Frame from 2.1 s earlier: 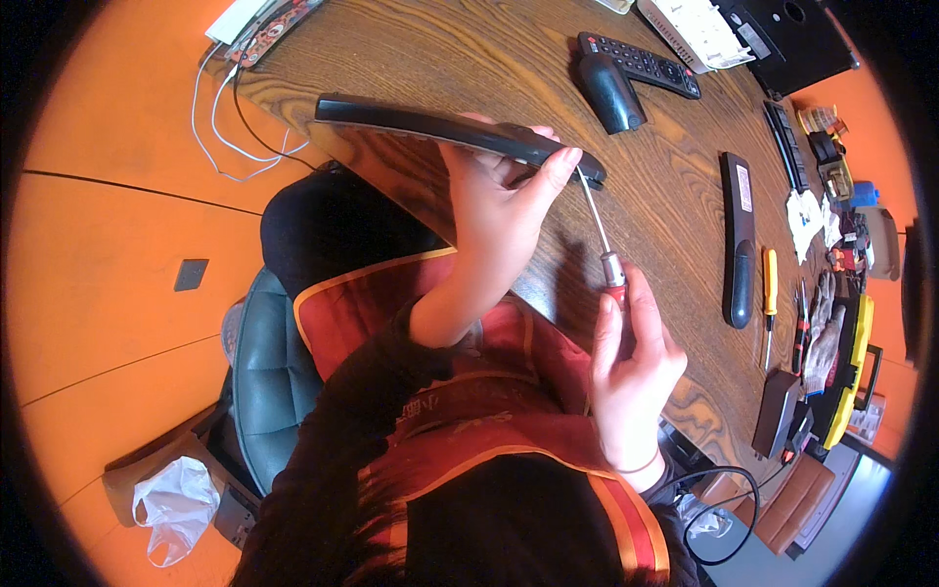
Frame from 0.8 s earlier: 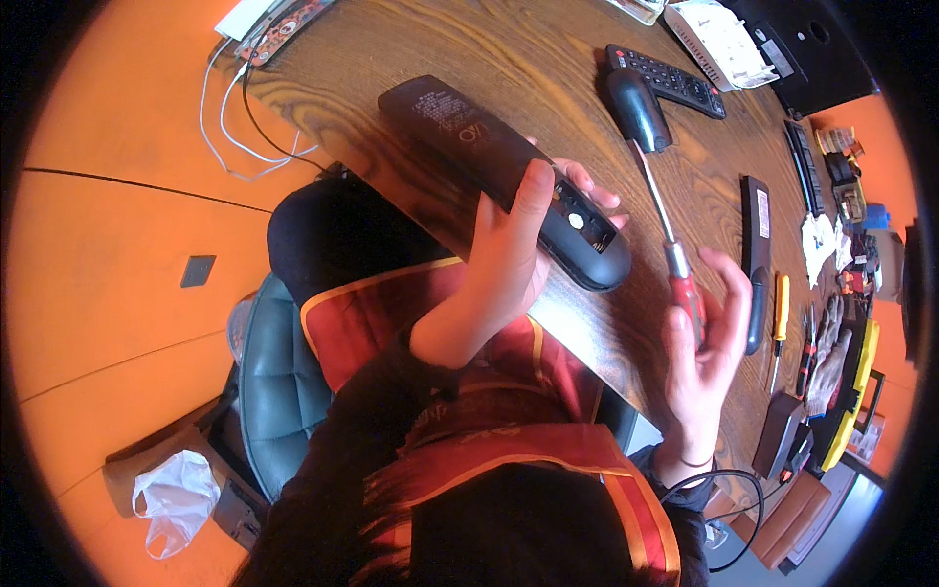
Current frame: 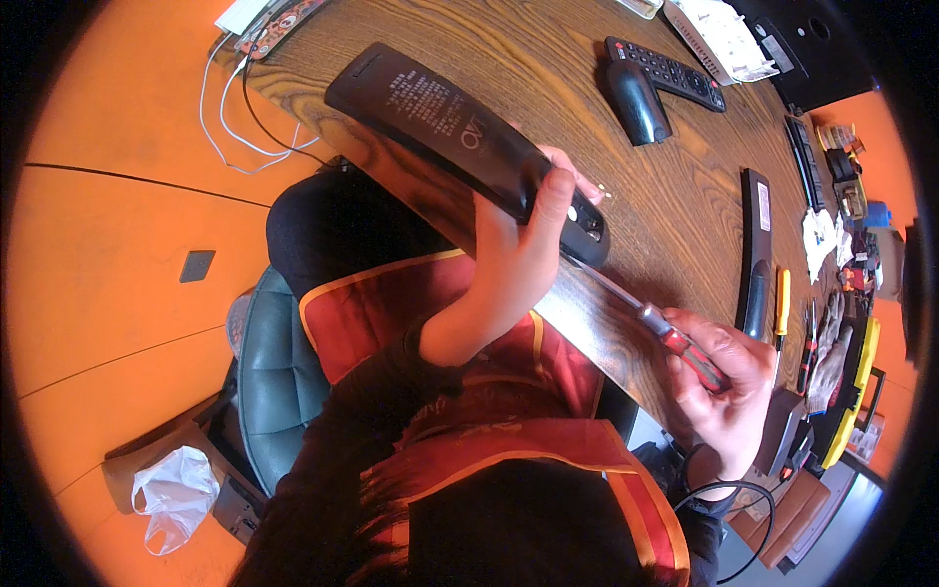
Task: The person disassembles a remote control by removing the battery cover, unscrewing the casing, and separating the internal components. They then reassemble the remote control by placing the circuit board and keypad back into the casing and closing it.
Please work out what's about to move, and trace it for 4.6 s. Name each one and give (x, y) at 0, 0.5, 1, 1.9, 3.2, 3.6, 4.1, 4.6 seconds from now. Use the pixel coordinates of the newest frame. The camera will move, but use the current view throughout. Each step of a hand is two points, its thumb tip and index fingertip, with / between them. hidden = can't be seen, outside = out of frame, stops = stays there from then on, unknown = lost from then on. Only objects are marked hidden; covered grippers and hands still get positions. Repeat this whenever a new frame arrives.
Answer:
black remote control (back casing): (477, 151) (445, 141) (500, 122) (398, 127) (544, 161) (511, 147) (469, 130) (468, 131)
remote front casing with keypad: hidden hidden (490, 143) (399, 143) (571, 167) hidden hidden hidden
red-handled screwdriver: (653, 318) (597, 300) (643, 317) (693, 335) (681, 368) (646, 360) (633, 345) (623, 338)
left hand: (554, 170)/(543, 133) (526, 152)/(495, 110) (590, 221)/(531, 116) (496, 143)/(432, 96) (539, 145)/(555, 155) (528, 135)/(534, 142) (526, 141)/(476, 125) (520, 144)/(478, 127)
right hand: (673, 356)/(675, 313) (593, 352)/(611, 311) (660, 358)/(668, 312) (733, 342)/(699, 323) (682, 398)/(688, 353) (645, 383)/(663, 351) (632, 374)/(653, 333) (615, 363)/(622, 337)

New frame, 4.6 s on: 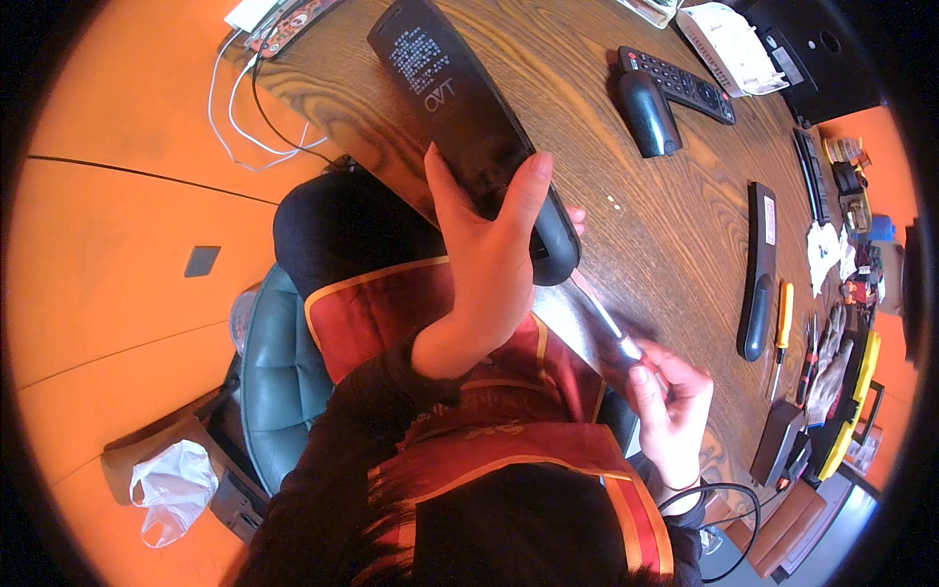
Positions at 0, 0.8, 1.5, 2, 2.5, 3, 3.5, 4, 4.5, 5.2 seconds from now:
black remote control (back casing): (481, 139) (508, 147) (689, 291) (716, 304) (697, 301) (692, 283) (657, 210) (637, 202) (631, 199) (628, 206)
remote front casing with keypad: hidden (538, 145) (703, 304) (728, 316) (704, 315) (695, 306) (661, 234) (641, 220) (636, 218) (632, 228)
red-handled screwdriver: (627, 348) (646, 355) (773, 294) (778, 300) (765, 278) (759, 283) (763, 277) (747, 266) (728, 259) (730, 263)
left hand: (533, 155)/(491, 136) (548, 171)/(532, 132) (669, 381)/(679, 266) (659, 361)/(694, 286) (664, 337)/(683, 280) (647, 323)/(676, 262) (607, 240)/(638, 187) (593, 228)/(608, 183) (582, 235)/(604, 181) (569, 241)/(607, 188)
right hand: (618, 372)/(626, 346) (641, 366)/(666, 331) (712, 333)/(730, 305) (724, 314)/(738, 295) (721, 301)/(726, 287) (713, 300)/(716, 282) (752, 299)/(767, 258) (750, 299)/(752, 255) (733, 297)/(737, 250) (740, 304)/(738, 255)

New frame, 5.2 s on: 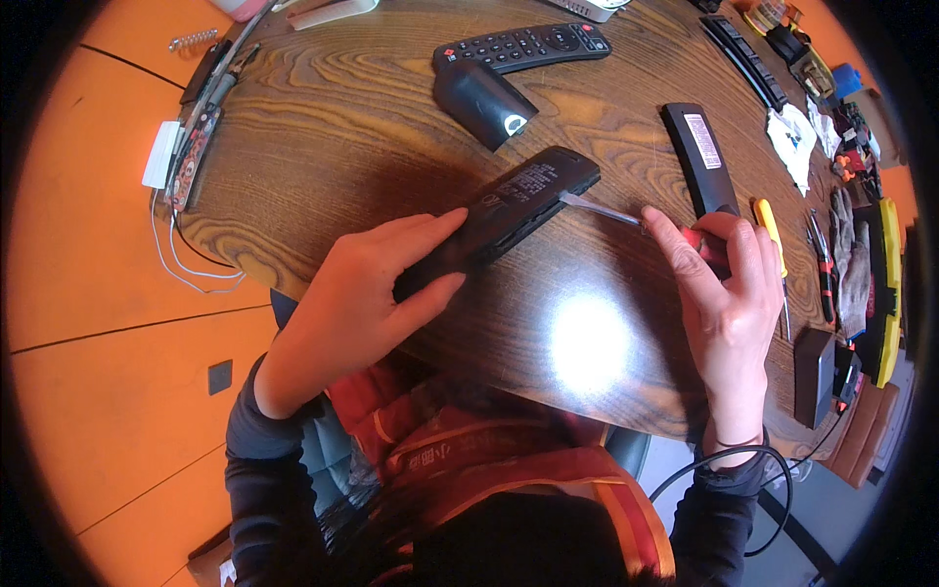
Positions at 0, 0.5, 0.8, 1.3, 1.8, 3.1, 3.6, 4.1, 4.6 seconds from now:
black remote control (back casing): (496, 220) (539, 241) (534, 235) (517, 218) (512, 243) (546, 230) (668, 240) (666, 255) (661, 254)
remote front casing with keypad: (511, 241) hidden hidden hidden (523, 259) (563, 247) (684, 263) (686, 280) (684, 279)
red-handled screwdriver: (648, 226) (620, 257) (607, 263) (583, 253) (719, 243) (657, 223) (664, 172) stops
left hand: (445, 286)/(463, 214) (497, 313)/(506, 233) (496, 306)/(507, 230) (453, 284)/(486, 212) (452, 290)/(478, 230) (499, 302)/(509, 238) (612, 327)/(621, 241) (618, 339)/(627, 244) (613, 330)/(624, 243)
right hand: (692, 263)/(657, 211) (636, 278)/(640, 234) (620, 276)/(615, 248) (611, 280)/(595, 236) (725, 265)/(722, 223) (686, 268)/(684, 212) (663, 298)/(737, 184) (657, 292)/(713, 178) (656, 291)/(724, 177)

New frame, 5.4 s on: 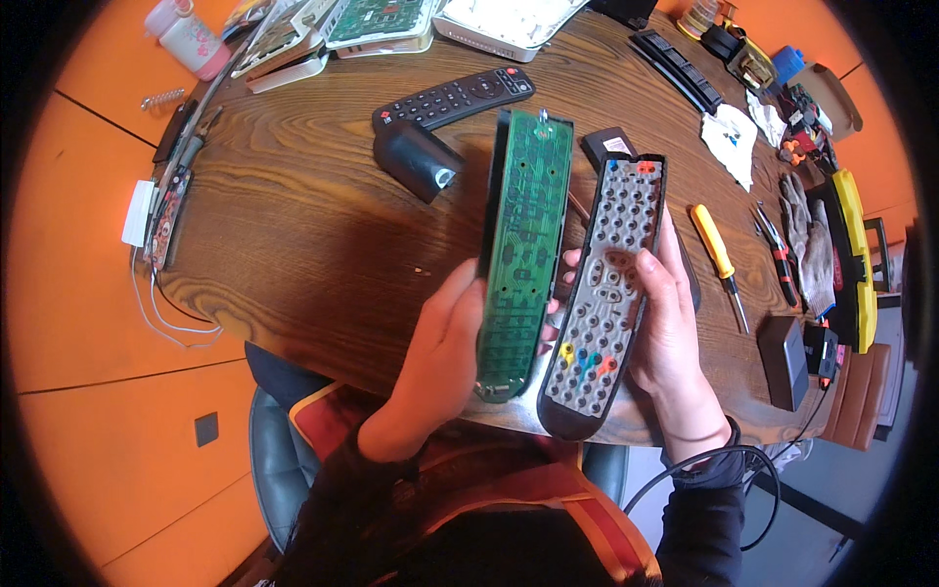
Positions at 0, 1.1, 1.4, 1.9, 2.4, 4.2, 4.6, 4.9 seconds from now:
black remote control (back casing): (496, 235) (484, 318) (471, 322) (471, 310) (579, 320) (467, 300) (560, 267) (520, 257)
remote front casing with keypad: (606, 291) (592, 264) stops
green circuit board: (524, 257) (490, 291) (476, 296) (472, 296) (597, 325) (477, 274) (602, 263) (573, 281)
left hand: (478, 271)/(521, 265) (490, 355)/(490, 319) (480, 350)/(480, 324) (481, 356)/(482, 322) (568, 405)/(570, 367) (527, 362)/(523, 277) (535, 363)/(516, 271) (514, 345)/(502, 271)
right hand: (640, 255)/(629, 188) (555, 580)/outside outside (568, 363)/(552, 333) (630, 297)/(649, 212) (571, 348)/(597, 236) (589, 340)/(592, 233) (588, 320)/(600, 222)

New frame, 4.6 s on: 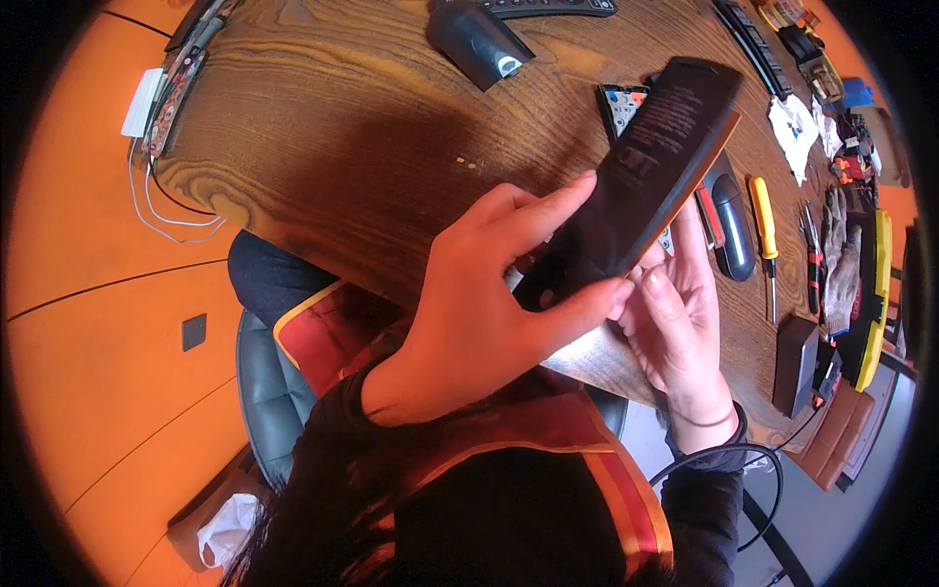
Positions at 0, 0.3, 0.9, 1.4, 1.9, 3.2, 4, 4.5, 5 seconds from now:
black remote control (back casing): (631, 191) (591, 166) (570, 156) (592, 161) (620, 163) (627, 256) (641, 263) (644, 234) (510, 96)
green circuit board: (678, 198) (637, 211) (732, 248) (742, 259) (697, 199) (668, 286) (656, 280) (670, 260) (584, 171)
left hand: (581, 292)/(581, 182) (570, 265)/(563, 179) (576, 279)/(581, 192) (577, 309)/(593, 206) (597, 319)/(598, 215) (606, 374)/(632, 303) (607, 363)/(633, 320) (554, 300)/(555, 217) (481, 151)/(438, 66)
right hand: (655, 278)/(663, 167) (654, 256)/(672, 158) (653, 312)/(760, 205) (641, 334)/(768, 224) (612, 320)/(690, 234) (701, 268)/(731, 172) (688, 256)/(726, 187) (757, 249)/(765, 194) (673, 247)/(688, 213)

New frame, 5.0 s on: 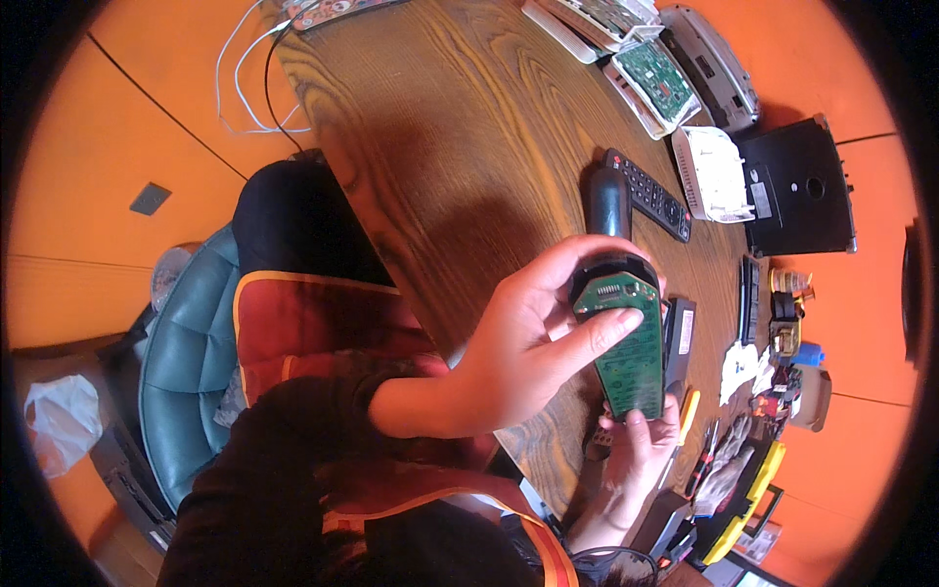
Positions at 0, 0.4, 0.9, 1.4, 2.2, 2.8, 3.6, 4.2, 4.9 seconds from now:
black remote control (back casing): (616, 271) (612, 272) (608, 337) (611, 351) (611, 351) (613, 353) (608, 349) (626, 355) (604, 344)
left hand: (624, 319)/(635, 253) (616, 320)/(630, 270) (613, 354)/(611, 257) (610, 317)/(624, 272) (542, 252)/(638, 258) (550, 263)/(636, 264) (611, 421)/(624, 280) (612, 419)/(630, 286) (603, 323)/(613, 243)
right hand: (632, 411)/(650, 394) (613, 423)/(624, 402) (628, 439)/(631, 430) (575, 457)/(604, 444) (599, 464)/(614, 437) (597, 461)/(615, 439) (575, 457)/(595, 444) (564, 444)/(590, 434) (558, 447)/(605, 413)

